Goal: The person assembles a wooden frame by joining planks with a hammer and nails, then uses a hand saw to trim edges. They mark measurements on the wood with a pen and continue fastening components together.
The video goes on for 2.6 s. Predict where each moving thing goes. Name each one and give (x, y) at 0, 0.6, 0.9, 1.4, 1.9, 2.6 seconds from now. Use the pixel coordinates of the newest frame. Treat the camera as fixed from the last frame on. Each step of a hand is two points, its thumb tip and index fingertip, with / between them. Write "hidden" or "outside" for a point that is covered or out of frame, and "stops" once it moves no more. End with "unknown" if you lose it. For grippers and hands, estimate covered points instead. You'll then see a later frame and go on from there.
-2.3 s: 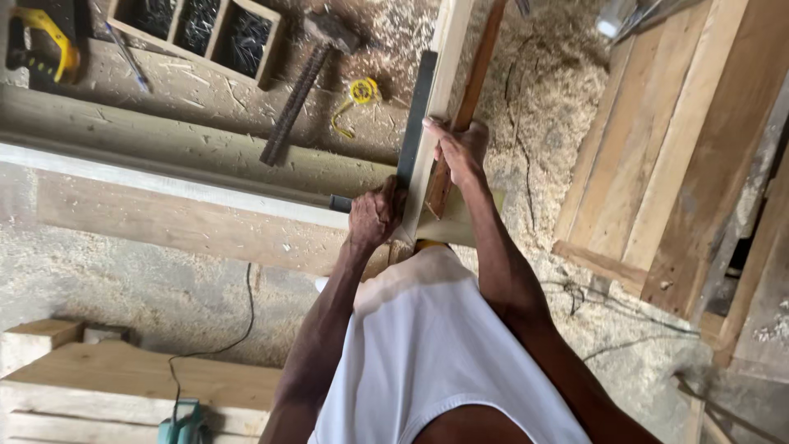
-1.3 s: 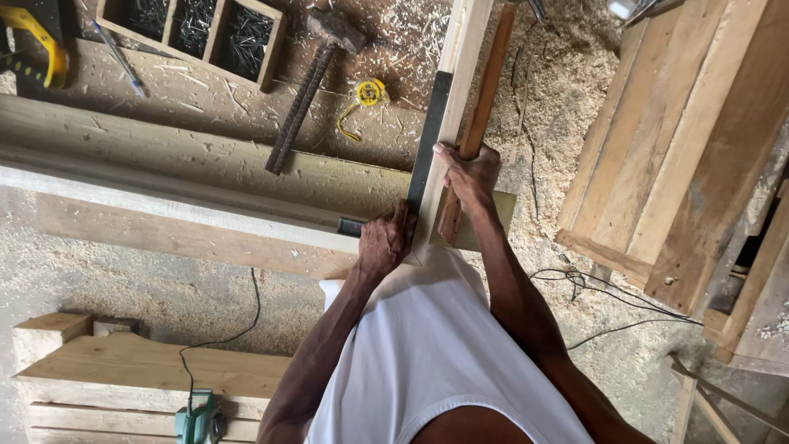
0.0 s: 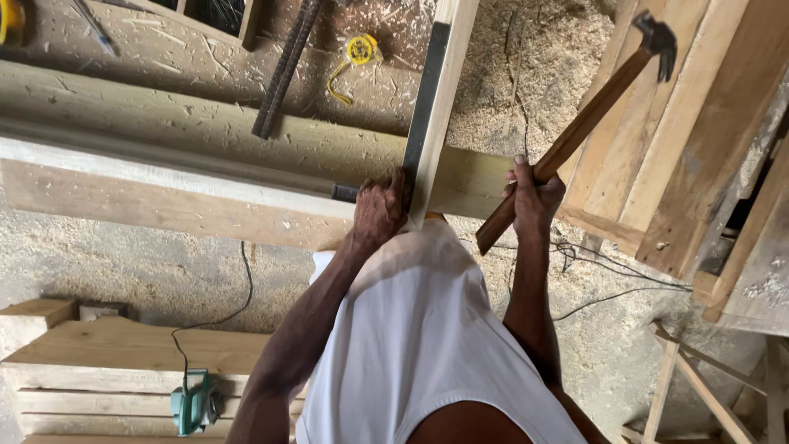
claw hammer with wooden handle: (577, 131) outside outside (555, 141) (532, 251) (447, 129)
metal try square: (420, 117) (375, 129) (374, 136) (415, 120) (418, 121) (269, 76)
left hand: (397, 201)/(397, 168) (369, 170)/(364, 156) (375, 168)/(368, 153) (404, 200)/(393, 180) (397, 191)/(398, 169) (298, 112)/(284, 112)
right hand: (521, 157)/(523, 166) outside outside (523, 168)/(526, 175) (502, 260)/(507, 266) (431, 167)/(441, 165)

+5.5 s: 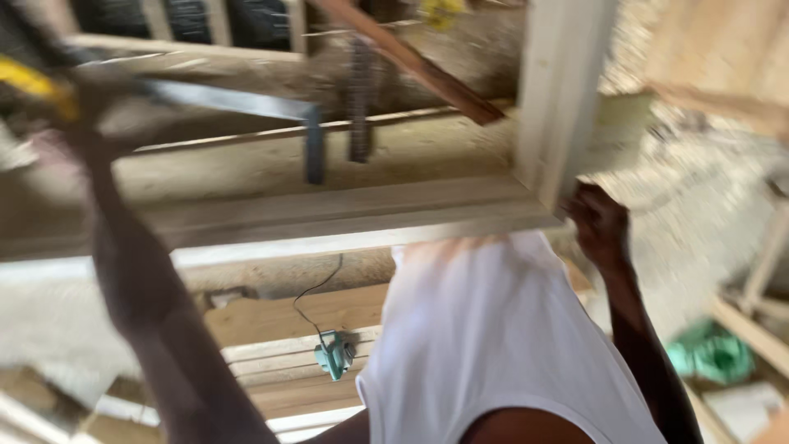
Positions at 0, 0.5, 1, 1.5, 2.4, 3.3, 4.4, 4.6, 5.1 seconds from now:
hand saw with yellow handle: (25, 62) outside outside (273, 373) (763, 327) (687, 333) (691, 349) (685, 336) (695, 351)
left hand: (32, 131)/(16, 125) outside outside outside (520, 212)/(503, 197) (501, 187)/(493, 184) (519, 190)/(502, 192) stops
right hand: (565, 200)/(567, 199) (563, 201)/(564, 188) (562, 193)/(563, 185) (496, 256)/(484, 236) (782, 432)/outside (763, 401)/(755, 377) (774, 414)/(769, 393) (765, 405)/(760, 383) (773, 418)/(769, 397)

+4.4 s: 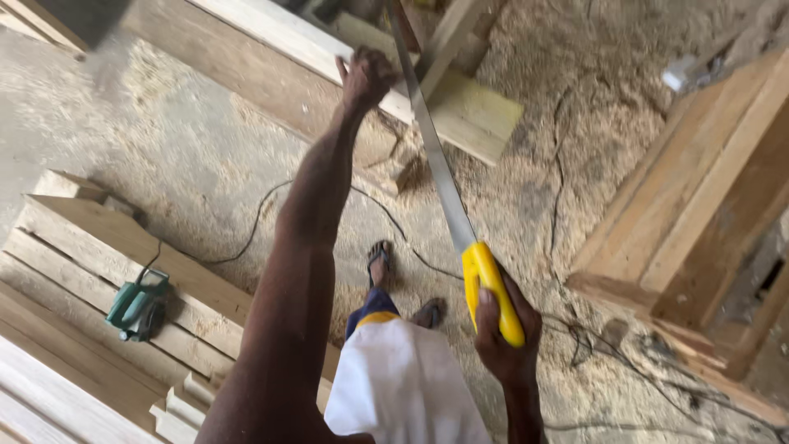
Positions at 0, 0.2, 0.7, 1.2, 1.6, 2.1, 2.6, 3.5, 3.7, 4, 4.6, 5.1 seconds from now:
hand saw with yellow handle: (446, 191) (448, 176) (447, 190) (449, 201) (445, 191) (433, 136) (425, 113) (421, 123) (423, 135) (425, 143) (416, 106) (416, 116)
left hand: (403, 67)/(392, 68) (403, 61)/(390, 62) (402, 62)/(389, 60) (395, 92)/(390, 54) (393, 85)/(389, 55) (395, 86)/(390, 55) (391, 83)/(387, 47) (393, 92)/(389, 57) (396, 79)/(389, 53) (390, 84)/(389, 49) stops
right hand: (486, 277)/(490, 247) (486, 282)/(490, 252) (483, 285)/(489, 254) (482, 295)/(487, 265) (470, 287)/(478, 257) (454, 239)/(462, 213) (445, 197)/(451, 174) (447, 220)/(453, 199) (446, 232)/(451, 218) (450, 231)/(455, 208) (438, 190)/(442, 170) (439, 197)/(443, 178)

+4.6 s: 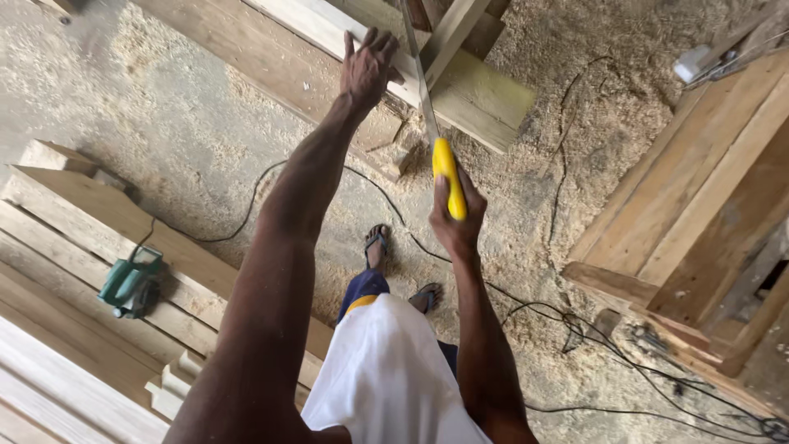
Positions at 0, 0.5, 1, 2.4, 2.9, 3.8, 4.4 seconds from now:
hand saw with yellow handle: (427, 105) (426, 116) (429, 144) (444, 217) (444, 192) (437, 125) (584, 368)
left hand: (399, 78)/(399, 40) (398, 79)/(396, 41) (395, 74)/(398, 40) (403, 76)/(400, 35) (401, 65)/(400, 24) (403, 69)/(400, 30) (420, 78)/(413, 52)
right hand: (445, 193)/(450, 173) (446, 201)/(451, 181) (454, 230)/(456, 209) (465, 306)/(473, 284) (457, 266)/(461, 255) (449, 230)/(450, 220) outside

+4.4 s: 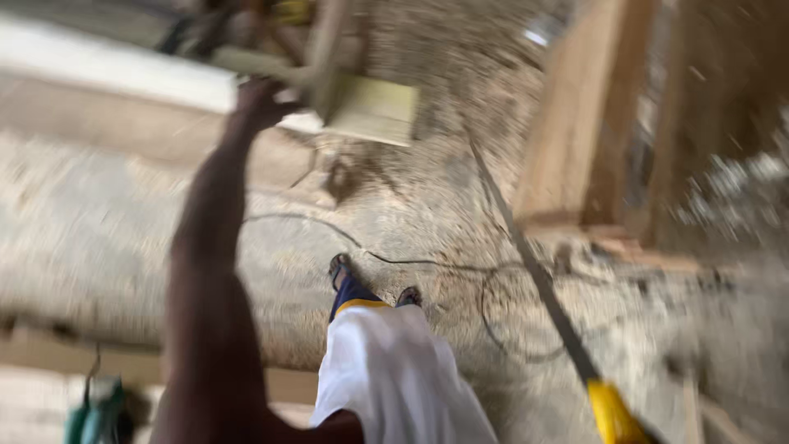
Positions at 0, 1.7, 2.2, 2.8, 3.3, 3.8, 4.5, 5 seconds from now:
claw hammer with wooden handle: (274, 31) (274, 31) outside (202, 90) (60, 329) outside (88, 109) (106, 68)
hand saw with yellow handle: (549, 298) hidden (700, 185) (700, 185) (700, 185) (700, 185) hidden hidden
left hand: (307, 106)/(292, 87) (262, 40)/(252, 44) (259, 9)/(253, 13) (242, 162)/(257, 152) (296, 92)/(311, 89) (319, 126)/(336, 118) (305, 84)/(328, 87) (312, 76)/(335, 59)

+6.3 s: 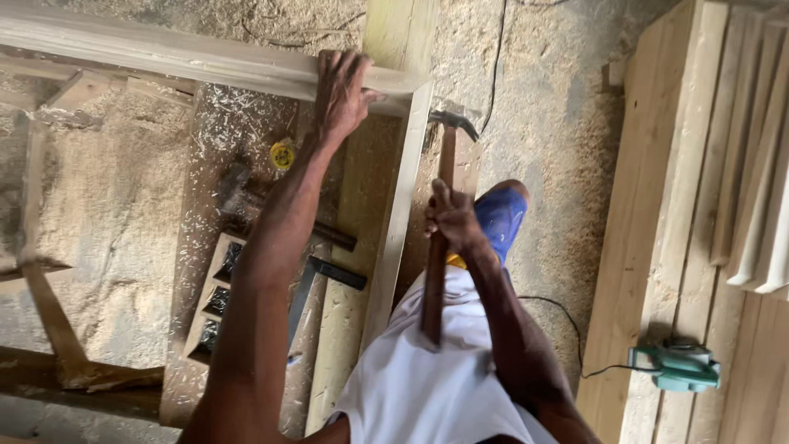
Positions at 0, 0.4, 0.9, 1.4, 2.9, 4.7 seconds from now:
claw hammer with wooden handle: (440, 224) (587, 231) (620, 297) (640, 169) outside (293, 154)
metal try square: (300, 298) (300, 298) (300, 298) (305, 306) (331, 85) (261, 262)
left hand: (380, 95)/(364, 61) (397, 118)/(397, 129) (300, 234)/(305, 233) (326, 270)/(325, 296) (400, 105)/(400, 112) outside
right hand: (440, 186)/(436, 206) (585, 200)/(579, 203) (619, 269)/(621, 295) (612, 156)/(622, 176) outside (308, 215)/(311, 204)

